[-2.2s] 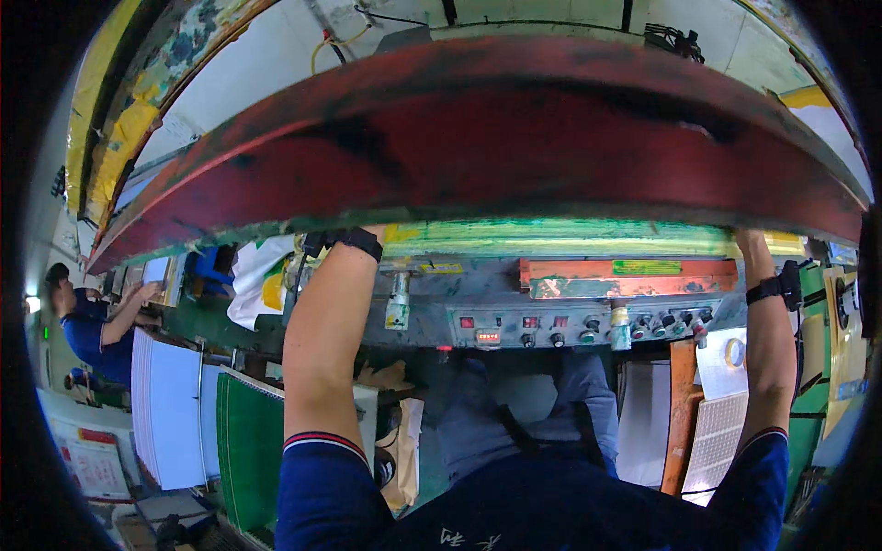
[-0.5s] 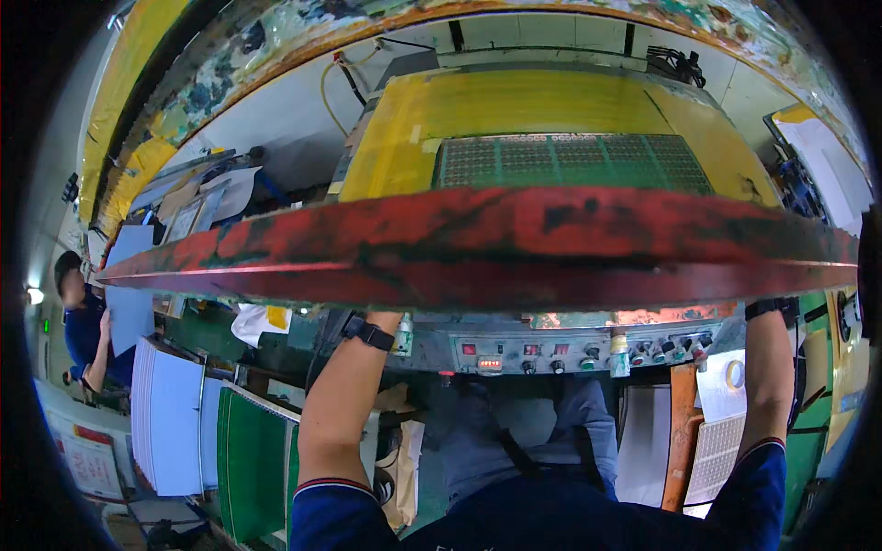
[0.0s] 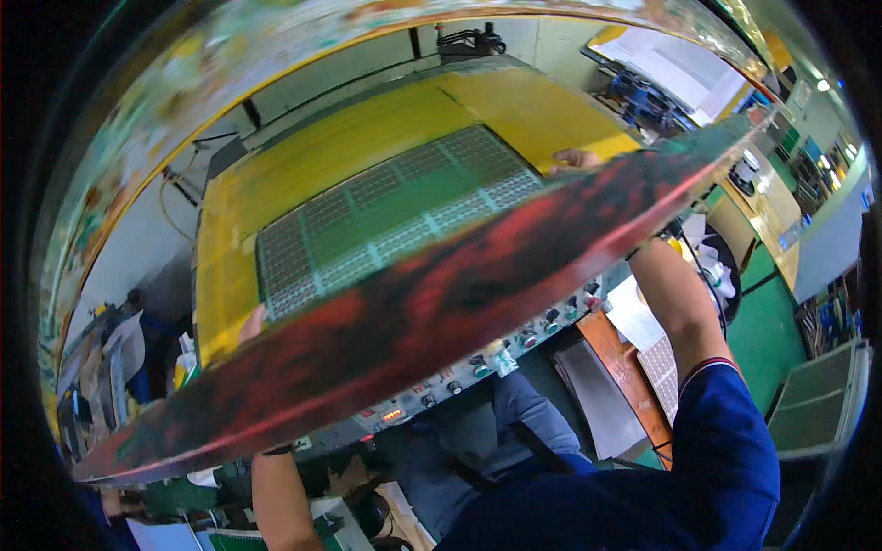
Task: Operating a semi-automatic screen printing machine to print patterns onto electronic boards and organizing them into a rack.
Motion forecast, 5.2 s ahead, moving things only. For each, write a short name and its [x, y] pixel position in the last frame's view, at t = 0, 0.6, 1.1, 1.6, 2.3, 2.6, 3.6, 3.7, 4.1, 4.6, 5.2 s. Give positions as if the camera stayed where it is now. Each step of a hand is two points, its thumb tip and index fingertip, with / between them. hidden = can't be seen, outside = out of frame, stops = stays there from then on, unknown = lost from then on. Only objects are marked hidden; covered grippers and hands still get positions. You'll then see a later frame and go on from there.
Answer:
green circuit board panel: [393, 227] [388, 216] [379, 221] [377, 228] [398, 265] [398, 265] hidden hidden hidden hidden hidden
left hand: [278, 334]/[274, 321] [286, 337]/[277, 336] [283, 357]/[276, 340] [287, 360]/[275, 343] [325, 482]/[316, 464] [408, 533]/[400, 522] [113, 444]/[121, 419] [114, 385]/[129, 368] [130, 380]/[139, 366] [132, 386]/[140, 371] [129, 388]/[138, 373]
right hand: [548, 175]/[548, 161] [546, 166]/[545, 164] [551, 164]/[551, 162] [556, 163]/[555, 159] [562, 294]/[558, 280] [511, 447]/[503, 436] [619, 342]/[621, 288] [612, 323]/[611, 263] [606, 326]/[597, 271] [628, 327]/[621, 279] unknown

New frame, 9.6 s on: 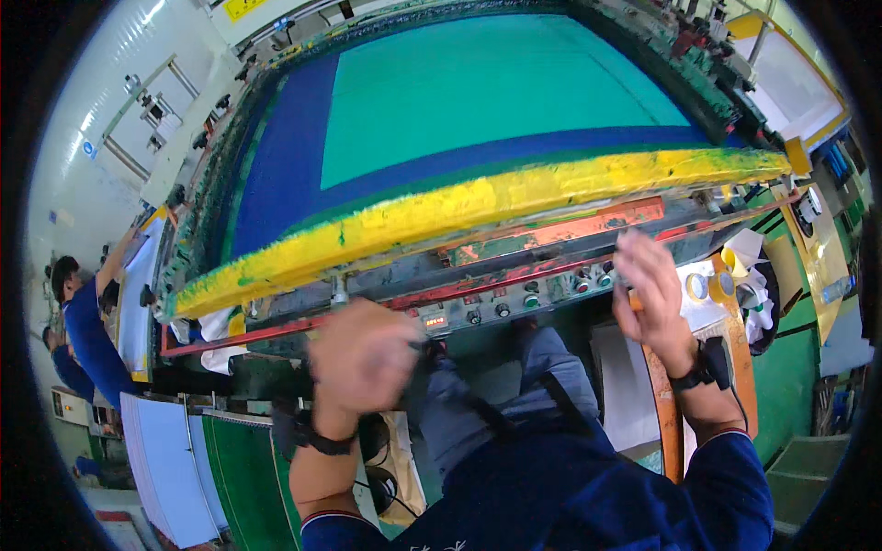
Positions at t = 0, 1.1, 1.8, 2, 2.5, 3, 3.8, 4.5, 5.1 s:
green circuit board panel: hidden [495, 176] [523, 211] [529, 232] [519, 239] [496, 269] [476, 289] [480, 268] [443, 300]
left hand: [395, 335]/[400, 321] [328, 182]/[332, 182] [273, 286]/[306, 268] [276, 300]/[309, 282] [271, 321]/[300, 297] [274, 352]/[293, 322] [233, 345]/[215, 316] [261, 358]/[272, 354] [241, 398]/[254, 396]
right hand: [627, 278]/[621, 251] [626, 132]/[628, 124] [694, 175]/[631, 173] [700, 186]/[639, 184] [711, 214]/[645, 195] [699, 318]/[651, 240] [681, 280]/[642, 277] [653, 307]/[639, 275] [619, 283]/[581, 270]

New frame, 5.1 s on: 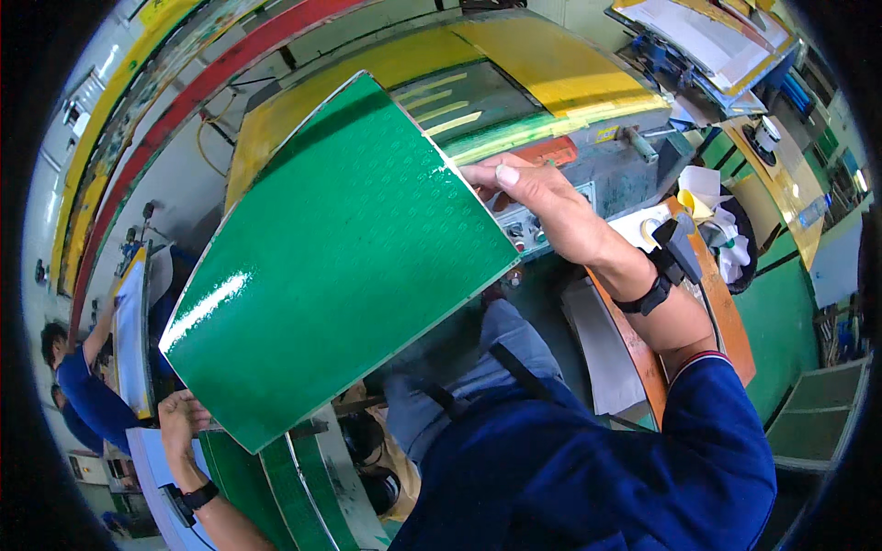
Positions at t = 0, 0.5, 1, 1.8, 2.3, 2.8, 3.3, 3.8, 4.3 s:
green circuit board panel: [338, 262] [233, 470] outside [237, 535] [243, 532] [247, 540] [243, 550] outside outside
left hand: [184, 400]/[195, 397] [215, 537]/[223, 535] outside outside outside outside outside outside [323, 447]/[319, 424]
right hand: [501, 175]/[460, 179] [295, 323]/[292, 308] [209, 462]/[190, 452] [225, 460]/[206, 460] [228, 455]/[217, 454] [218, 458]/[202, 446] [213, 470]/[190, 475] [222, 465]/[201, 461] [519, 200]/[516, 194]

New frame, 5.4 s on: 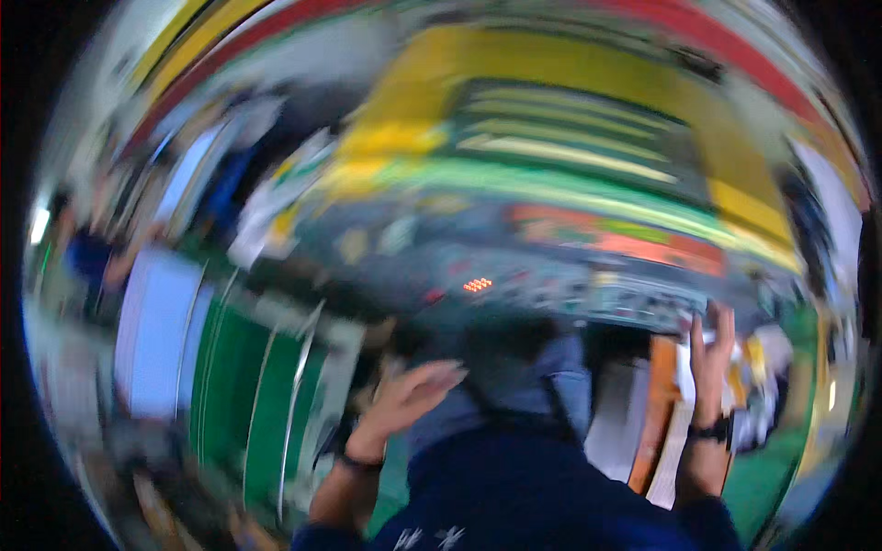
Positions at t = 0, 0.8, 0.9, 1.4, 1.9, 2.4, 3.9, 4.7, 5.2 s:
green circuit board panel: [280, 420] [285, 451] [286, 452] [258, 448] [241, 372] [415, 256] [448, 231] [495, 194] [470, 195]
left hand: [443, 395]/[452, 366] [273, 533]/[260, 527] [274, 533]/[260, 526] [255, 538]/[237, 530] [154, 461]/[150, 445] [200, 266]/[210, 251] [122, 292]/[133, 256] [219, 282]/[212, 253] [211, 281]/[197, 246]
right hand: [694, 314]/[705, 296] [300, 381]/[280, 358] [299, 379]/[279, 356] [267, 377]/[243, 352] [183, 316]/[182, 261] [610, 164]/[533, 112] [681, 344]/[717, 286] [626, 356]/[693, 309] [659, 332]/[681, 282]

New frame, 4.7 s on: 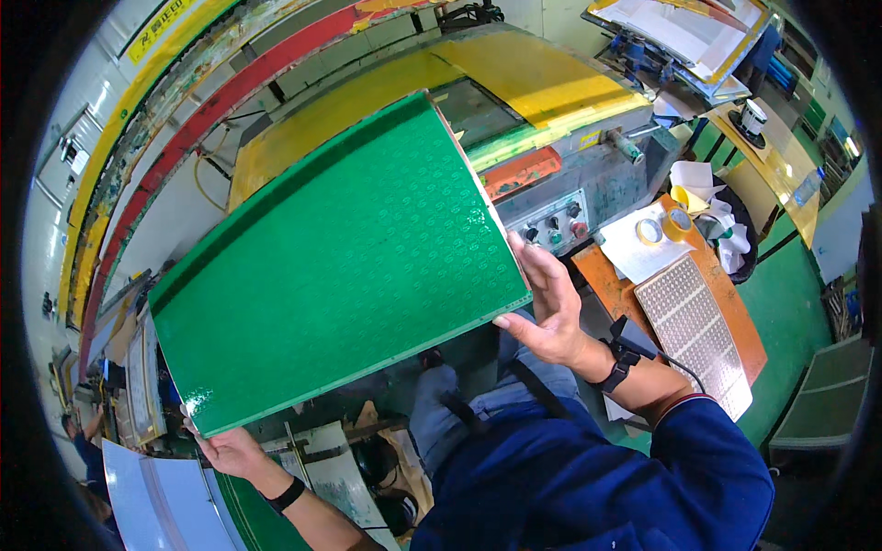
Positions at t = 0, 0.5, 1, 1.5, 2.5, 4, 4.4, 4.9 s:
green circuit board panel: [342, 264] [320, 281] [362, 234] [353, 175] [386, 171] hidden [355, 133] [360, 155]
left hand: [202, 438]/[185, 419] [196, 440]/[173, 419] [213, 397]/[202, 372] [219, 277]/[225, 270] [274, 234]/[274, 227] [282, 243]/[282, 243] [288, 264]/[284, 254] [294, 268]/[284, 253]
right hand: [500, 322]/[527, 243] [515, 283]/[516, 227] [526, 192]/[517, 185] [550, 115]/[542, 111] [525, 81]/[525, 79] [517, 82]/[517, 83] [512, 80]/[513, 82] [510, 81]/[512, 84]

